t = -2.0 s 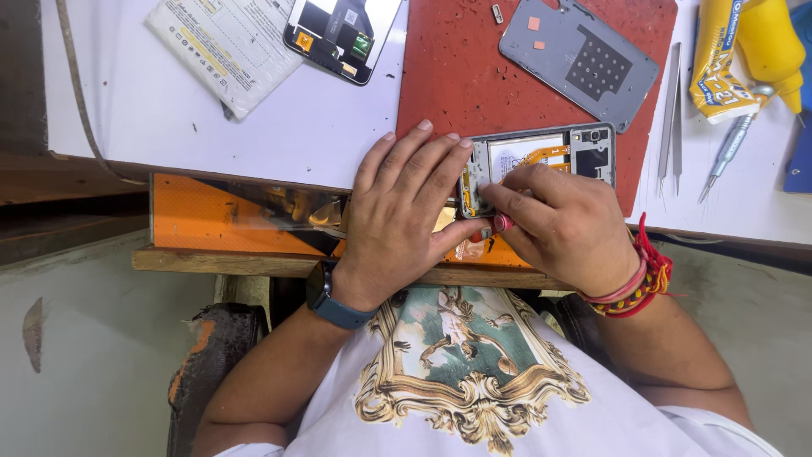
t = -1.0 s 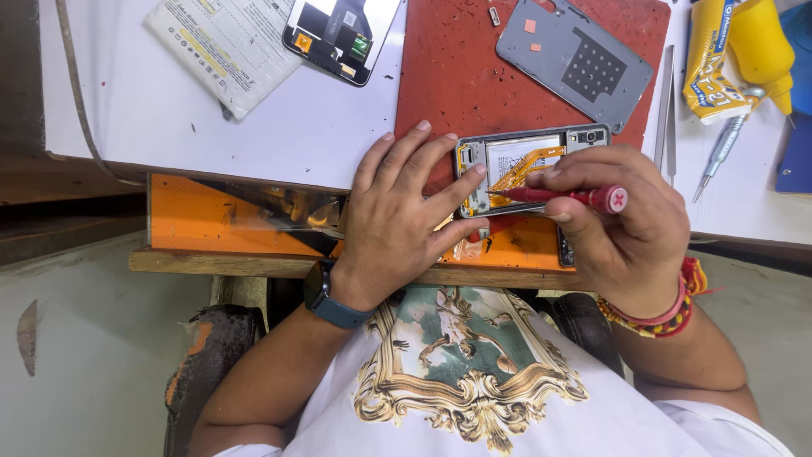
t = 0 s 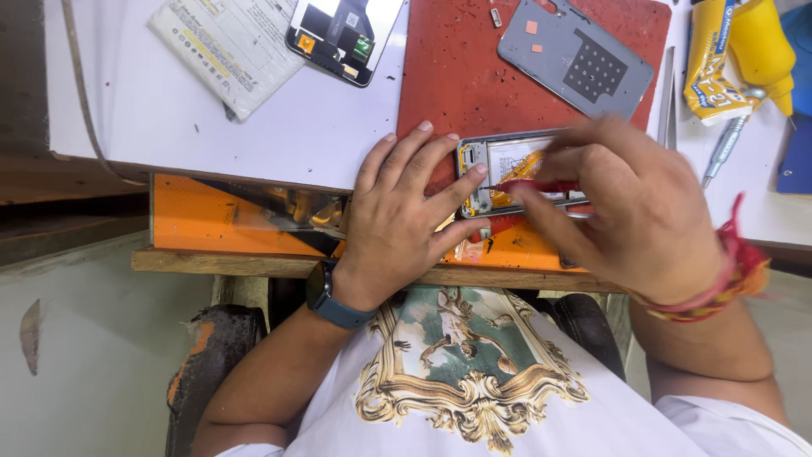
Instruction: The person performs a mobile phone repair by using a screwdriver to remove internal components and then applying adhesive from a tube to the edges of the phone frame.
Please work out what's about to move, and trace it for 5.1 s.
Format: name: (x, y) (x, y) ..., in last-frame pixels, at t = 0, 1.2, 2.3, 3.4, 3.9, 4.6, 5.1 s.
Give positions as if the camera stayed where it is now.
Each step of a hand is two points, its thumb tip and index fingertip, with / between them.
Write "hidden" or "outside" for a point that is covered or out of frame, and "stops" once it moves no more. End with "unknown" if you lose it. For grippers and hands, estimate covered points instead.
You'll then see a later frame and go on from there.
red precision screwdriver: (533, 187) (533, 181) (522, 197) (599, 84) hidden hidden hidden
left hand: (484, 227)/(484, 168) (487, 227)/(483, 168) (488, 230)/(478, 156) (482, 227)/(462, 145) (474, 219)/(453, 173) stops
right hand: (524, 196)/(563, 180) (528, 205)/(548, 177) (519, 209)/(531, 181) (582, 92)/(580, 42) (501, 87)/(507, 79) (469, 189)/(477, 170) (491, 200)/(472, 171)

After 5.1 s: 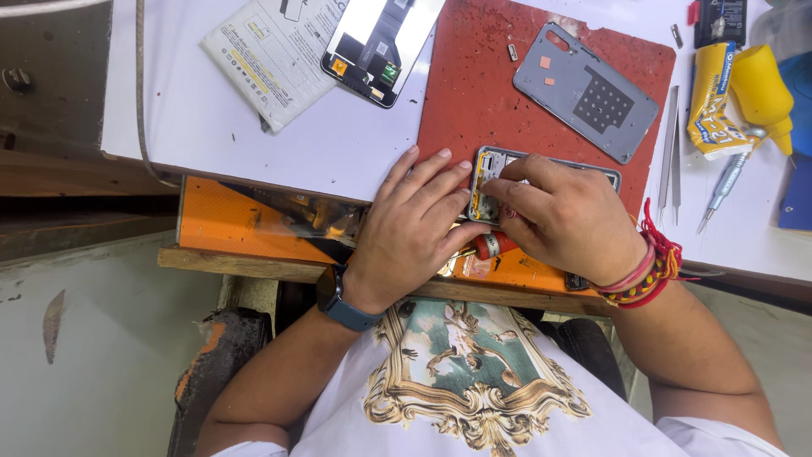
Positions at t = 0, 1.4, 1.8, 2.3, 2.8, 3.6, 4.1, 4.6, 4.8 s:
red precision screwdriver: hidden (538, 185) (536, 184) (552, 179) (539, 174) (537, 170) (532, 167) (534, 170) (536, 173)
right hand: (502, 215)/(486, 188) (531, 184)/(544, 171) (527, 185)/(543, 172) (511, 179)/(546, 159) (500, 186)/(530, 171) (509, 182)/(525, 151) (519, 192)/(531, 149) (515, 190)/(531, 159) (512, 181)/(527, 163)

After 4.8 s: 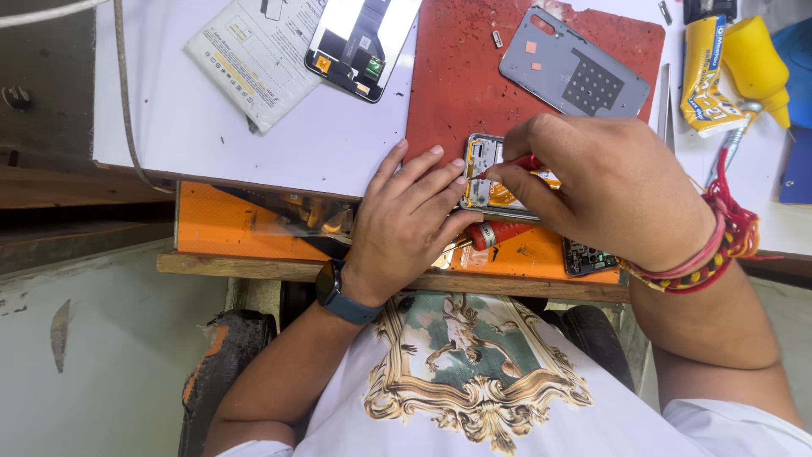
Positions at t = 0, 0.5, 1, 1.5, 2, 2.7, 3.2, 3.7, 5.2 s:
red precision screwdriver: (525, 164) (667, 47) (531, 96) (502, 173) (488, 213) (491, 236) (486, 235) (483, 233) (517, 225)
left hand: (476, 220)/(463, 185) (476, 221)/(464, 186) (476, 221)/(463, 174) (472, 219)/(462, 160) stops
right hand: (501, 173)/(515, 154) (629, 75)/(645, 8) (526, 97)/(526, 94) (492, 180)/(495, 170) (476, 218)/(474, 198) (488, 231)/(469, 205) (486, 235)/(469, 201) (485, 234)/(468, 199) (508, 220)/(495, 191)

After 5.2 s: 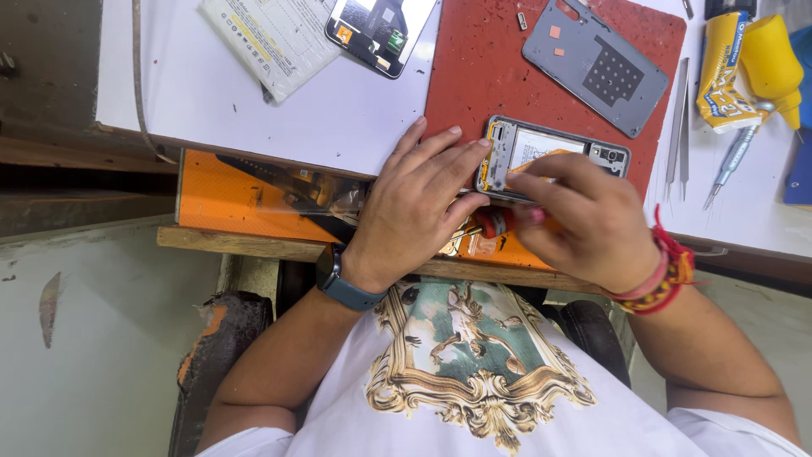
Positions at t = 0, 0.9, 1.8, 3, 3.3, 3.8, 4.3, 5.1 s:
red precision screwdriver: (533, 215) (553, 191) (525, 193) (547, 183) (550, 181) (668, 58) (536, 109) (529, 107)
left hand: (486, 205)/(486, 142) (492, 207)/(488, 145) (491, 206)/(487, 146) (488, 204)/(483, 169) (487, 205)/(482, 170) (491, 205)/(487, 173) stops
right hand: (523, 210)/(513, 179) (537, 192)/(551, 176) (534, 210)/(546, 197) (516, 199)/(547, 178) (516, 200)/(544, 176) (647, 82)/(647, 40) (520, 118)/(509, 99) (520, 120)/(517, 104)

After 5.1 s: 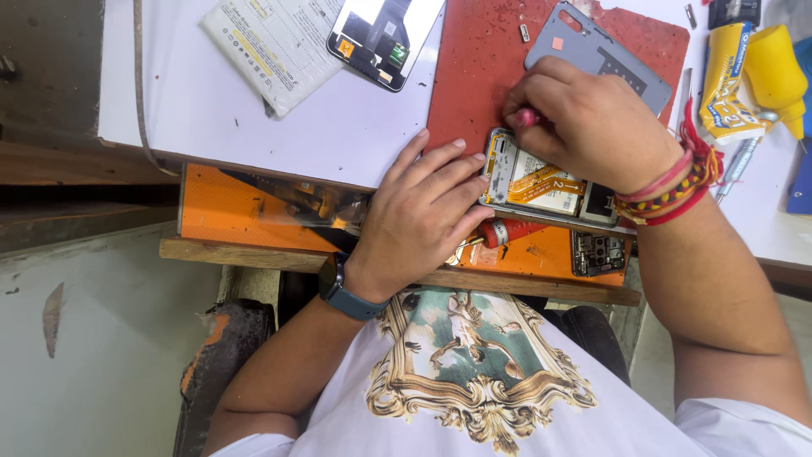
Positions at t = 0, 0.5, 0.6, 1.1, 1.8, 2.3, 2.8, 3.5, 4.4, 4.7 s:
red precision screwdriver: (527, 117) (522, 137) (524, 139) (536, 131) (528, 127) (539, 116) (532, 118) (525, 139) (571, 124) (567, 125)
right hand: (517, 130)/(515, 113) (512, 141)/(503, 125) (517, 142)/(502, 125) (519, 142)/(508, 125) (506, 134)/(512, 124) (524, 126)/(515, 118) (510, 134)/(510, 121) (512, 138)/(505, 123) (567, 114)/(575, 108) (562, 115)/(573, 110)

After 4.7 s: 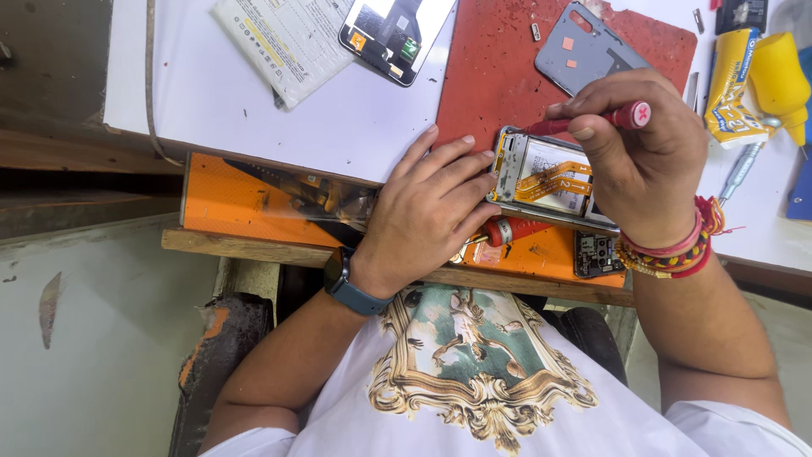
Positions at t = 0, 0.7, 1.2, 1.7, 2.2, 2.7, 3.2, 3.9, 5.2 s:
red precision screwdriver: (579, 123) (578, 120) (573, 122) (565, 102) (567, 100) (567, 100) (701, 24) (548, 84) (534, 191)
right hand: (574, 113)/(584, 109) (574, 111)/(585, 106) (564, 113)/(580, 117) (543, 119)/(584, 102) (544, 119)/(563, 87) (551, 120)/(552, 87) (671, 55)/(683, 2) (540, 92)/(560, 89) (534, 189)/(522, 164)

